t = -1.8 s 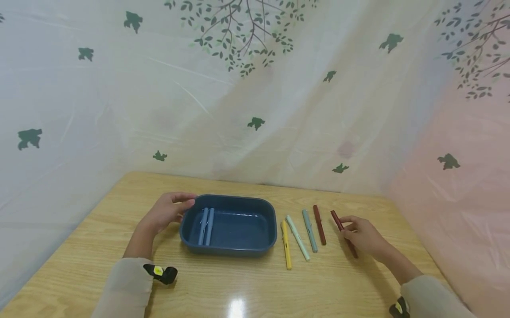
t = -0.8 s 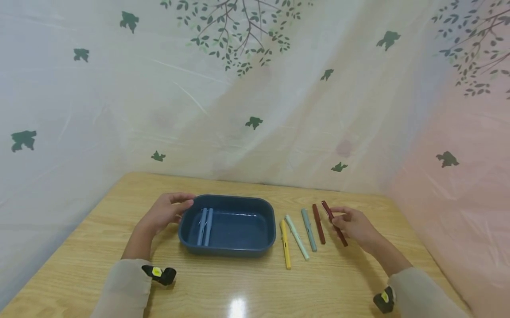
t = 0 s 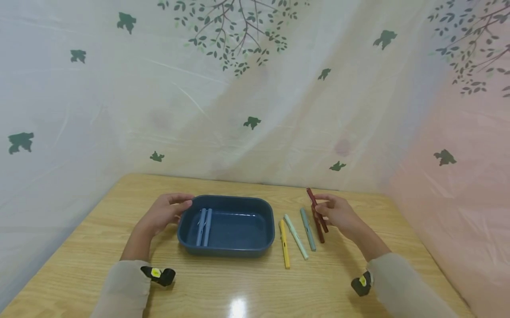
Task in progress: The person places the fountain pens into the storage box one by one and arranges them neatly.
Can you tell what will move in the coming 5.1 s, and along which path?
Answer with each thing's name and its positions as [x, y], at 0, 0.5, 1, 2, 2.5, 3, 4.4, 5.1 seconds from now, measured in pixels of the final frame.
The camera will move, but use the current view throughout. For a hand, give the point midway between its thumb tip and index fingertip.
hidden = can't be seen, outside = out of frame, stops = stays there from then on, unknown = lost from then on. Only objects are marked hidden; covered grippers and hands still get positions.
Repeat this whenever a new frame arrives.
dark red fountain pen: [317, 210] [306, 205] [293, 199] [259, 196] [243, 202] [232, 209] [217, 224] [214, 227]
right hand: [316, 201] [305, 195] [291, 190] [258, 188] [242, 193] [231, 200] [217, 217] [215, 223]

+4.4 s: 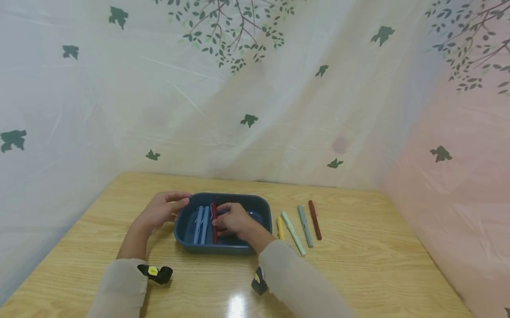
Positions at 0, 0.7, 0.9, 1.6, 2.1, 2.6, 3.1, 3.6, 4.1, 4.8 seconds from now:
right hand: [215, 217] [213, 222] [213, 223] [214, 224] [219, 219] [227, 206] [236, 200] [256, 194] [278, 195] [304, 202]

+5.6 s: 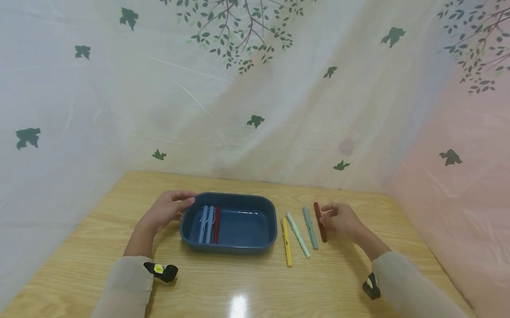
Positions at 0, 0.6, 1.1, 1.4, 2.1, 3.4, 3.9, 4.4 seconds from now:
dark red fountain pen: [320, 222] [322, 230] [324, 231] [324, 230] [326, 226] [328, 213] [317, 208] [305, 205]
right hand: [323, 216] [320, 221] [319, 220] [320, 220] [324, 215] [323, 199] [313, 195] [302, 193]

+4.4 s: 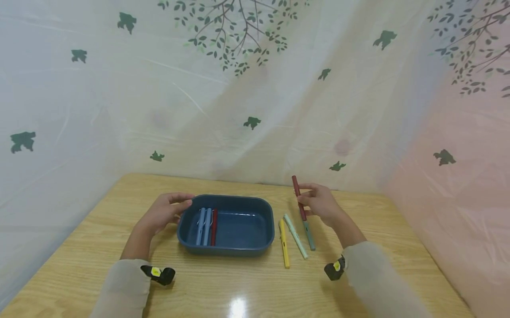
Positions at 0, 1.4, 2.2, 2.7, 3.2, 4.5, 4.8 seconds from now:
dark red fountain pen: [300, 198] [265, 201] [246, 205] [234, 211] [227, 221] [220, 228] [220, 227]
right hand: [298, 192] [263, 194] [244, 199] [232, 205] [228, 216] [221, 226] [221, 226]

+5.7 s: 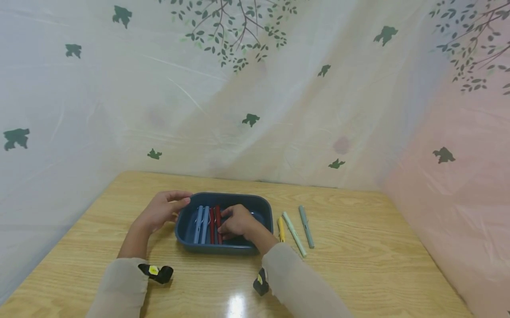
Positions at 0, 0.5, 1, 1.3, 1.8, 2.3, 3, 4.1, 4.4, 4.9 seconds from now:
right hand: [220, 224] [221, 226] [225, 221] [229, 215] [238, 206] [250, 204] [270, 202] [300, 217] [303, 221] [304, 225]

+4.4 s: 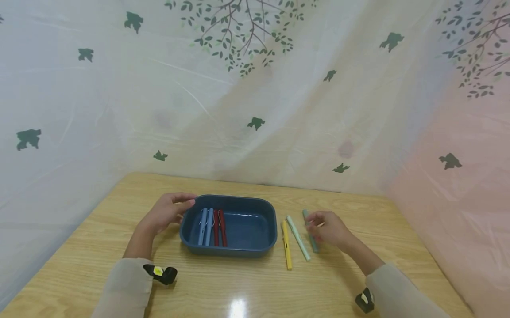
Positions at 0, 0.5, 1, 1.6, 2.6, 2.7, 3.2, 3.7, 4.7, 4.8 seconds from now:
grey-green fountain pen: [310, 231] [310, 231] [309, 231] [311, 229] [313, 226] [314, 223] [311, 215] [308, 210] [283, 202] [281, 202]
right hand: [307, 225] [308, 228] [307, 228] [309, 227] [313, 220] [313, 218] [311, 211] [307, 204] [283, 197] [280, 197]

